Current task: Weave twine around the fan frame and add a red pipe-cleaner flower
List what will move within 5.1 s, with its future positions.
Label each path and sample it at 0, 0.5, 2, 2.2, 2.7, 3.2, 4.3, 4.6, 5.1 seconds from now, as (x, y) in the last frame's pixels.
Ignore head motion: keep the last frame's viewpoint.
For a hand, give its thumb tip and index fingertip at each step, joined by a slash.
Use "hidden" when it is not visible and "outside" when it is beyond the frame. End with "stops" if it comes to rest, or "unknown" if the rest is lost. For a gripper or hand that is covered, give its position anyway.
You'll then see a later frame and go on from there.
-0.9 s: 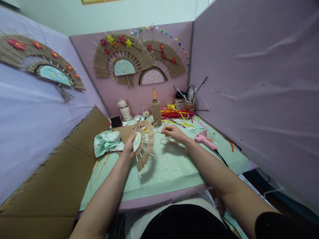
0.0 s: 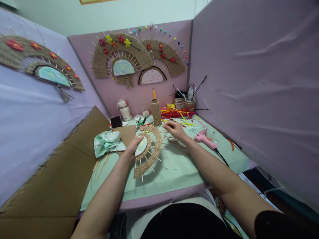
semicircular twine-woven fan frame: (148, 149) (149, 149) (150, 155) (151, 154) (153, 149) (154, 156) (151, 151) stops
loose length of jute twine: (170, 138) (169, 139) (179, 144) (179, 144) (183, 140) (178, 137) (177, 135) stops
left hand: (145, 137)/(146, 135) (145, 136)/(146, 133) (149, 141)/(152, 136) (150, 140)/(152, 135) (148, 137)/(148, 137) (146, 136)/(142, 132) (139, 129)/(143, 130) (139, 130)/(145, 132) (142, 132)/(148, 133)
right hand: (164, 126)/(164, 128) (162, 130)/(162, 133) (162, 131)/(161, 134) (161, 134)/(159, 136) (155, 141)/(153, 138) (155, 144)/(154, 144) unknown

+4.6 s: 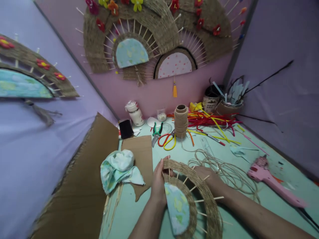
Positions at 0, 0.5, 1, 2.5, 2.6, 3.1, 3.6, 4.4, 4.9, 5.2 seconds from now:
semicircular twine-woven fan frame: (188, 202) (187, 196) (175, 189) outside outside outside outside outside (200, 238) (200, 238)
loose length of jute twine: (225, 173) (227, 170) (222, 164) (251, 186) (251, 188) (253, 188) (243, 182) (240, 178) (243, 180) (250, 186)
left hand: (162, 159)/(169, 156) (165, 158)/(173, 158) (160, 155)/(167, 156) (196, 181)/(199, 183) (198, 184)/(199, 182) (207, 196)/(205, 196) (207, 194)/(206, 198) (192, 178)/(182, 172) (186, 173)/(181, 170) (186, 173)/(182, 172)
right hand: (190, 179)/(190, 183) (190, 178)/(189, 179) (191, 169)/(187, 172) (196, 175)/(195, 177) (196, 174)/(196, 176) (196, 173)/(194, 173) (194, 181)/(191, 183) (194, 179)/(191, 179) (194, 173)/(190, 173) (199, 168)/(194, 168)

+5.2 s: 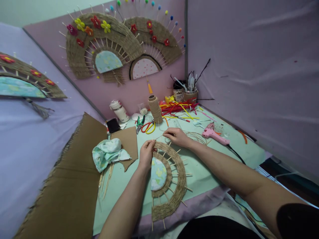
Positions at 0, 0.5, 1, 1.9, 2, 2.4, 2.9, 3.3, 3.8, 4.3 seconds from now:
semicircular twine-woven fan frame: (167, 177) (166, 174) (167, 172) (164, 165) (164, 165) (163, 164) (162, 161) (160, 157) (165, 153) (162, 150)
left hand: (156, 139)/(155, 142) (151, 138)/(150, 139) (150, 137)/(155, 137) (153, 141)/(152, 132) (153, 141)/(151, 132) (152, 140)/(150, 132) (148, 139)/(146, 130) (146, 138)/(143, 130) (157, 145)/(157, 137) (154, 144)/(152, 135)
right hand: (164, 135)/(163, 137) (163, 137)/(162, 138) (163, 139)/(164, 142) (165, 130)/(166, 136) (164, 130)/(167, 135) (163, 137)/(162, 137) (165, 132)/(165, 136) (164, 134)/(165, 137) (166, 130)/(166, 134) (167, 128)/(168, 132)

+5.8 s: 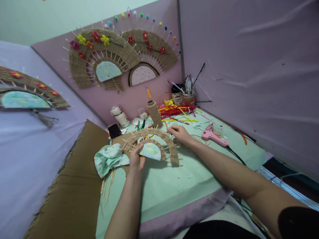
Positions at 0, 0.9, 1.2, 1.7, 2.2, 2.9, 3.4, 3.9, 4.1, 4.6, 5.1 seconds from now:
semicircular twine-woven fan frame: (151, 144) (147, 141) (146, 141) (147, 138) (138, 137) (136, 137) (134, 137) (134, 137) (130, 137) (135, 139) (136, 137)
left hand: (144, 144)/(141, 137) (137, 144)/(135, 136) (136, 144)/(134, 136) (148, 144)/(147, 139) (146, 142)/(142, 139) (143, 142)/(139, 138) (140, 142)/(138, 138) (140, 142)/(137, 138) (138, 141)/(135, 138) (141, 142)/(138, 140) (140, 141)/(139, 138)
right hand: (167, 129)/(168, 134) (167, 130)/(166, 134) (165, 132)/(166, 137) (167, 130)/(168, 134) (168, 129)/(167, 130) (167, 130)/(166, 131) (166, 133)/(164, 135) (164, 135)/(162, 135) (163, 137)/(161, 137) (165, 136)/(165, 139) (164, 142)/(166, 145)

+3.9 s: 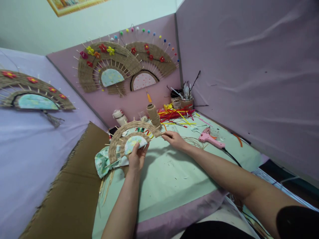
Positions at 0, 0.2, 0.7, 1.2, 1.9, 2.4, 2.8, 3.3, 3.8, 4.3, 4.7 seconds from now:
semicircular twine-woven fan frame: (133, 137) (130, 137) (134, 140) (135, 138) (138, 141) (138, 142) (140, 142) (141, 141) (144, 145) stops
left hand: (139, 142)/(136, 139) (137, 142)/(134, 139) (140, 143)/(138, 141) (139, 142)/(139, 139) (139, 143)/(139, 140) (141, 143)/(140, 142) (142, 144)/(141, 143) (141, 143)/(144, 140) (143, 144)/(145, 143) stops
right hand: (162, 136)/(160, 137) (161, 138)/(159, 138) (163, 137)/(163, 140) (161, 143)/(163, 146) (161, 145)/(162, 147) (161, 143)/(162, 144) (162, 139)/(163, 140) (161, 141)/(163, 144) (162, 142)/(163, 144) (162, 139)/(163, 140) (165, 135)/(164, 137)

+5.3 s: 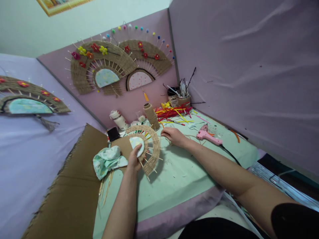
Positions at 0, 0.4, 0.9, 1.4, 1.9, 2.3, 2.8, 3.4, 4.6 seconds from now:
semicircular twine-woven fan frame: (145, 145) (146, 145) (147, 146) (150, 149) (150, 149) (151, 149) (152, 150) (151, 153) (154, 155)
loose length of jute twine: (190, 138) (191, 138) (191, 138) (173, 141) (172, 140) (170, 140) (170, 142) (172, 142) (177, 140)
left hand: (142, 144)/(145, 144) (142, 145)/(145, 144) (144, 145)/(147, 145) (146, 146)/(149, 146) (147, 146)/(151, 147) (147, 147)/(150, 148) (147, 147)/(149, 146) (146, 148)/(149, 149) (150, 150)/(153, 152)
right hand: (162, 134)/(161, 136) (164, 135)/(162, 137) (161, 135)/(164, 137) (163, 130)/(163, 132) (164, 128)/(163, 130) (165, 126)/(164, 128) (163, 132)/(162, 134) (163, 134)/(159, 135) (164, 130)/(164, 130)

